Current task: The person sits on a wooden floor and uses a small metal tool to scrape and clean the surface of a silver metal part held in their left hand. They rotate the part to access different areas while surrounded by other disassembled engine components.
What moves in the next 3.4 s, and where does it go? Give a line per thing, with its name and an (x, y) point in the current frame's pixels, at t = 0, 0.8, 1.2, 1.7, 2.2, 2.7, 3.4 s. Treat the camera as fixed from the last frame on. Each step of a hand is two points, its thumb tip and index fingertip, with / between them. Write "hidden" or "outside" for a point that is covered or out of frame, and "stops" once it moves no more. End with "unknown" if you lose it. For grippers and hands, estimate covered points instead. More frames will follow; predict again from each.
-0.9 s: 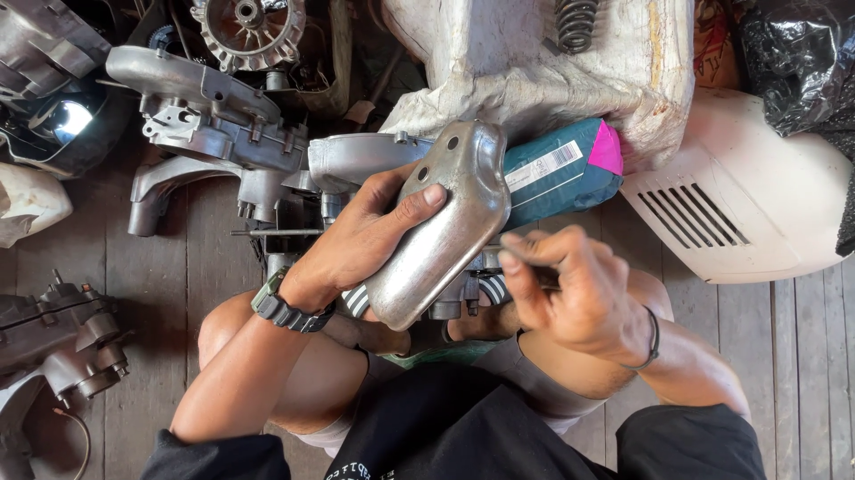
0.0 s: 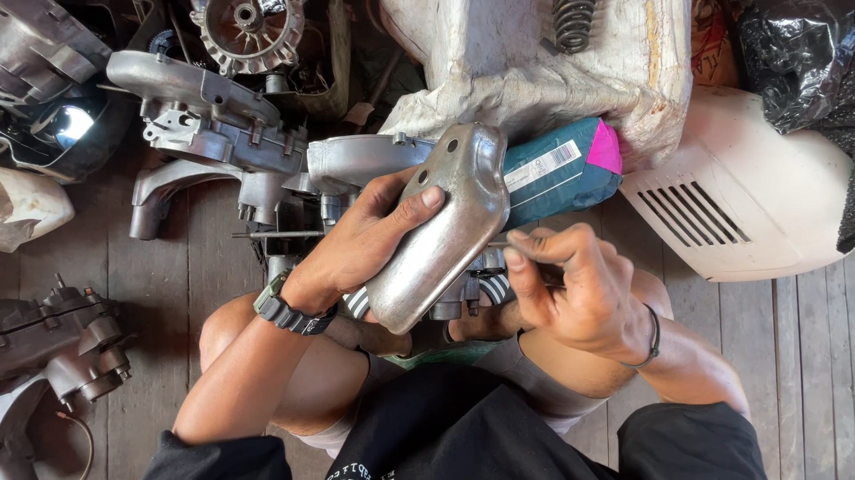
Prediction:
silver metal cover with holes: (442, 227) (442, 225) (446, 229) (447, 228) (446, 224) (445, 216) (442, 208)
small thin metal scraping tool: (505, 244) (499, 250) (511, 239) (499, 245) (490, 248) (483, 251) (448, 276)
left hand: (439, 185)/(449, 214) (440, 186)/(451, 210) (447, 185)/(452, 213) (443, 182)/(450, 216) (441, 178)/(446, 212) (435, 158)/(451, 191) (431, 147)/(452, 177)
right hand: (515, 238)/(525, 248) (506, 248)/(516, 254) (517, 237)/(530, 247) (504, 239)/(515, 243) (488, 249)/(501, 245) (480, 255)/(492, 249) (454, 277)/(465, 277)

